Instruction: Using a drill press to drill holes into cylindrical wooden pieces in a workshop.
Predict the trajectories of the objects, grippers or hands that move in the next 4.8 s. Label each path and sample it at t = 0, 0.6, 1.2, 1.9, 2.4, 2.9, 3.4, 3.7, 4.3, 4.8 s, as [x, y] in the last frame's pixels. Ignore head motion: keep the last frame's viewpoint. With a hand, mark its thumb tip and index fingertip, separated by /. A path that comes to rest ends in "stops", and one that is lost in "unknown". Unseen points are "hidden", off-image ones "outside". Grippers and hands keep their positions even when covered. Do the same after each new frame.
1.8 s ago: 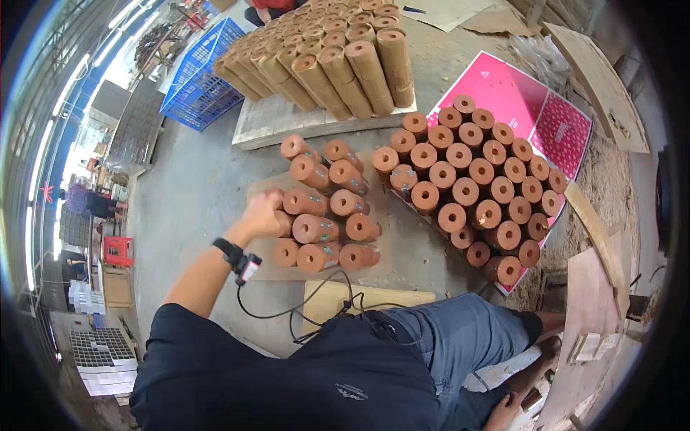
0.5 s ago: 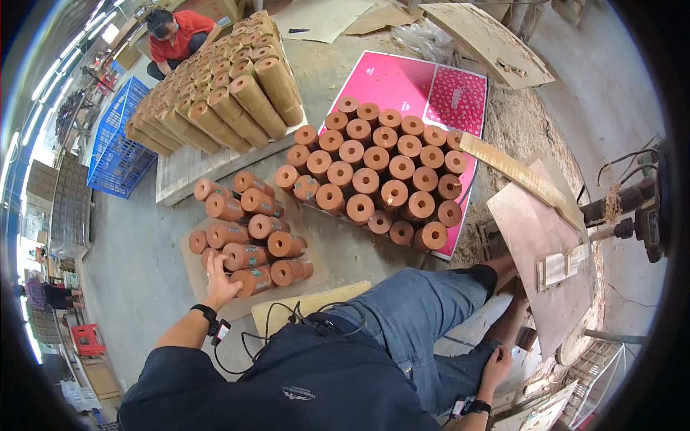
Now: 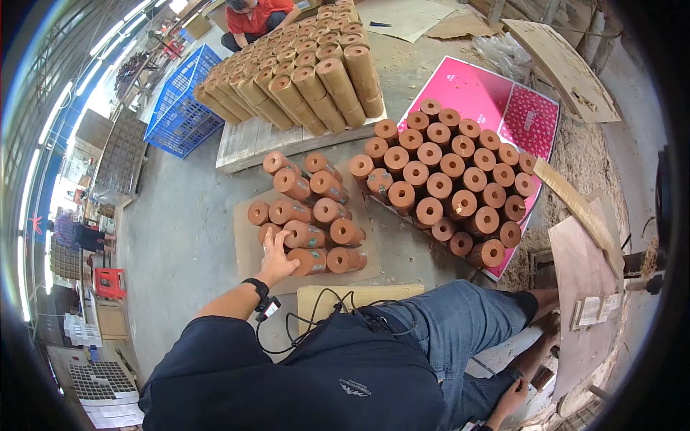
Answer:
brown drilled wooden cylinder: [298, 234] [290, 239] [479, 145] [469, 148] [462, 151] stops
brown drilled wooden cylinder: [301, 262] [294, 270] [467, 175] [488, 166] stops
brown drilled wooden cylinder: [271, 235] [266, 239] [453, 124] [472, 126] stops
brown drilled wooden cylinder: [284, 212] [284, 212] [284, 212] [284, 212] [284, 212] [284, 216] [284, 213] [283, 218] [268, 204] [268, 204]
brown drilled wooden cylinder: hidden hidden hidden hidden [261, 210] [260, 212] [259, 211] [258, 213] [251, 181] [258, 177]
left hand: [296, 262]/[286, 232] [289, 270]/[286, 241] [464, 171]/[477, 146] [469, 157]/[478, 130] [270, 216]/[257, 201] [278, 218]/[266, 207] [278, 217]/[268, 203] [276, 216]/[265, 198] [259, 197]/[267, 169] [262, 195]/[281, 179]

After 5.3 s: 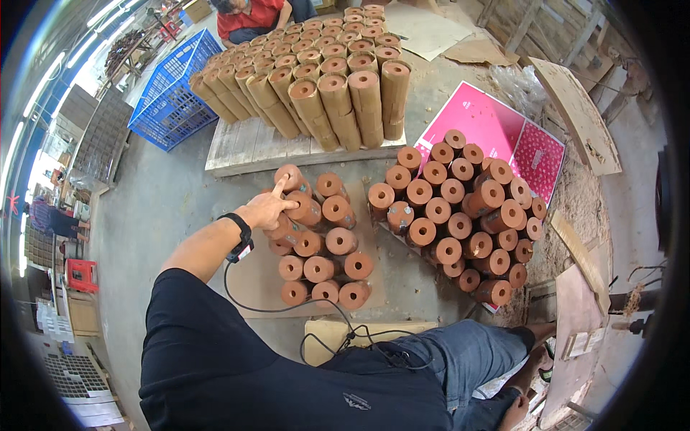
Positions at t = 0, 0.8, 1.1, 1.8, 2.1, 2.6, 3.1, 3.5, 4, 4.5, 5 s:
brown drilled wooden cylinder: [289, 178] [284, 181] [319, 168] [472, 152] stops
brown drilled wooden cylinder: [301, 207] [302, 202] [336, 197] [466, 183] stops
brown drilled wooden cylinder: [278, 226] [283, 226] [309, 224] [431, 186] [428, 185] [433, 169] [441, 156] stops
brown drilled wooden cylinder: [267, 198] hidden hidden hidden [444, 152] [440, 142] [454, 138] stops
left hand: [269, 219]/[295, 206] [281, 227]/[293, 199] [304, 219]/[326, 196] [442, 170]/[461, 179] [433, 173]/[459, 176] [433, 162]/[464, 147] [433, 152]/[445, 135] [322, 291]/[311, 274] [355, 294]/[340, 262] [345, 298]/[345, 262] [346, 296]/[354, 261]

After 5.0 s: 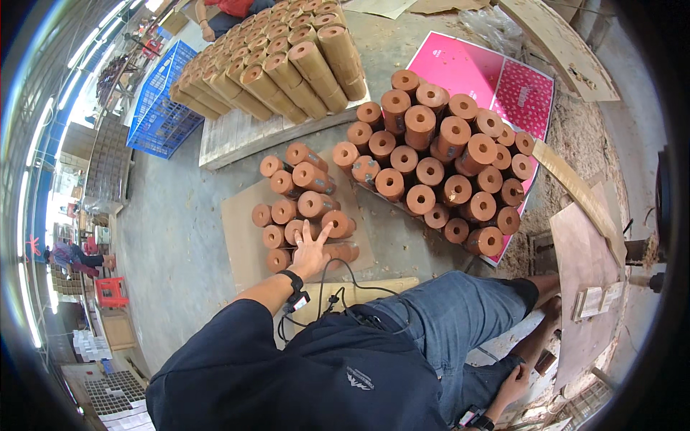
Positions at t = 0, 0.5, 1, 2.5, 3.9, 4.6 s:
brown drilled wooden cylinder: [335, 224] [327, 226] [368, 208] [467, 231] stops
brown drilled wooden cylinder: [335, 253] [331, 252] [357, 247] [448, 257] [471, 177] [471, 177]
brown drilled wooden cylinder: [296, 232] [299, 229] [329, 192] [445, 213] stops
brown drilled wooden cylinder: hidden hidden hidden [419, 232] [439, 168] [439, 168]
left hand: [327, 259]/[328, 222] [324, 254]/[322, 227] [345, 244]/[357, 209] [439, 248]/[459, 230] [326, 229]/[329, 212] [343, 251]/[321, 226]

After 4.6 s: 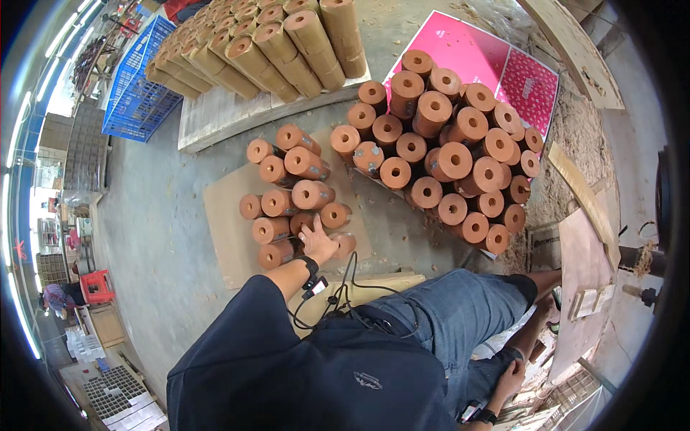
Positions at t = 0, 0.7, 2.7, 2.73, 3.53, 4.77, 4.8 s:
brown drilled wooden cylinder: [335, 215] [335, 215] [413, 130] stops
brown drilled wooden cylinder: [343, 246] [342, 245] [403, 165] stops
brown drilled wooden cylinder: [303, 224] [303, 224] [382, 111] stops
brown drilled wooden cylinder: [266, 230] [266, 230] hidden hidden [267, 229] [431, 205] [434, 205]
brown drilled wooden cylinder: [272, 255] [272, 255] hidden hidden [275, 254] [453, 232] [457, 230]
left hand: [339, 242]/[315, 215] [334, 246]/[328, 214] [294, 197]/[280, 181] [301, 202]/[282, 186] [274, 260]/[262, 231] [446, 230]/[413, 201] [450, 227]/[417, 199]

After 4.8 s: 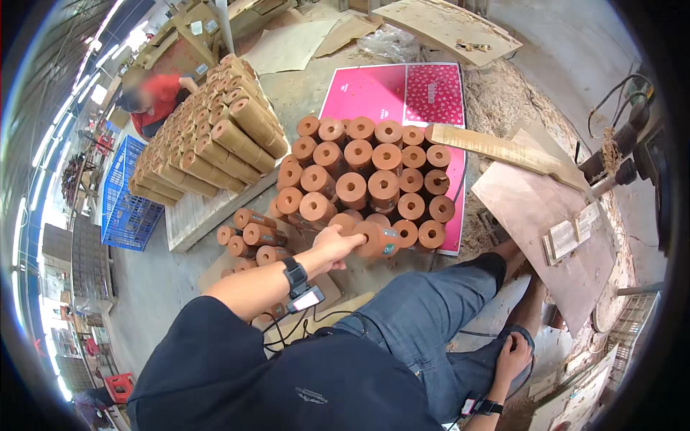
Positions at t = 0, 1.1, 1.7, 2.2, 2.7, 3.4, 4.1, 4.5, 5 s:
brown drilled wooden cylinder: [374, 240] [370, 219] stops
brown drilled wooden cylinder: [246, 218] [246, 218] [248, 219] [249, 221] [229, 187] [371, 120] [381, 115] stops
brown drilled wooden cylinder: [256, 234] [256, 234] [261, 236] [262, 237] [241, 211] [377, 152] [383, 145] stops
brown drilled wooden cylinder: [226, 234] [226, 234] [227, 236] [230, 232] [207, 196] [333, 121] [349, 110] stops
brown drilled wooden cylinder: hidden hidden hidden hidden hidden hidden hidden [250, 222] [264, 225]
left hand: [362, 239]/[337, 230] [249, 240]/[231, 225] [256, 237]/[238, 218] [256, 240]/[246, 222] [234, 210]/[226, 188] [368, 149]/[367, 121] [377, 136]/[378, 108] [232, 226]/[222, 220] [268, 235]/[248, 228]
right hand: [512, 339]/[515, 336] [515, 332]/[521, 328] [517, 331]/[524, 325] [519, 337]/[522, 331] [517, 332]/[520, 327] [517, 336]/[520, 334] [517, 336]/[521, 334] [521, 335]/[527, 330] [525, 342]/[533, 340]

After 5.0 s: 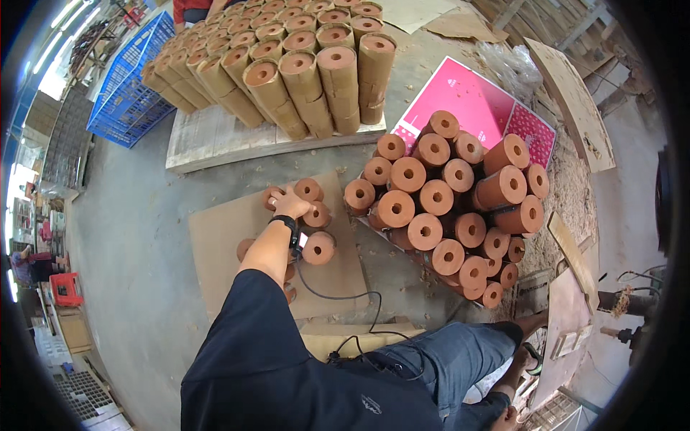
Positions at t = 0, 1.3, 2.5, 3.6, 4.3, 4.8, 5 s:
brown drilled wooden cylinder: [308, 191] [302, 193] [481, 126] stops
brown drilled wooden cylinder: [316, 214] [309, 215] [471, 161] stops
brown drilled wooden cylinder: [275, 198] [273, 196] hidden [452, 102] stops
brown drilled wooden cylinder: hidden hidden hidden [279, 247] [311, 283] [297, 281] [296, 282]
brown drilled wooden cylinder: [247, 250] hidden hidden [246, 250] [305, 308] [301, 305] [300, 305]
left hand: [313, 209]/[286, 186] [303, 214]/[294, 188] [478, 147]/[489, 125] [271, 250]/[247, 240] [305, 306]/[310, 291] [296, 306]/[290, 281] [295, 307]/[290, 280]
right hand: [508, 404]/[511, 404] [504, 423]/[514, 418] [501, 410]/[504, 408] [508, 407]/[510, 404] stops

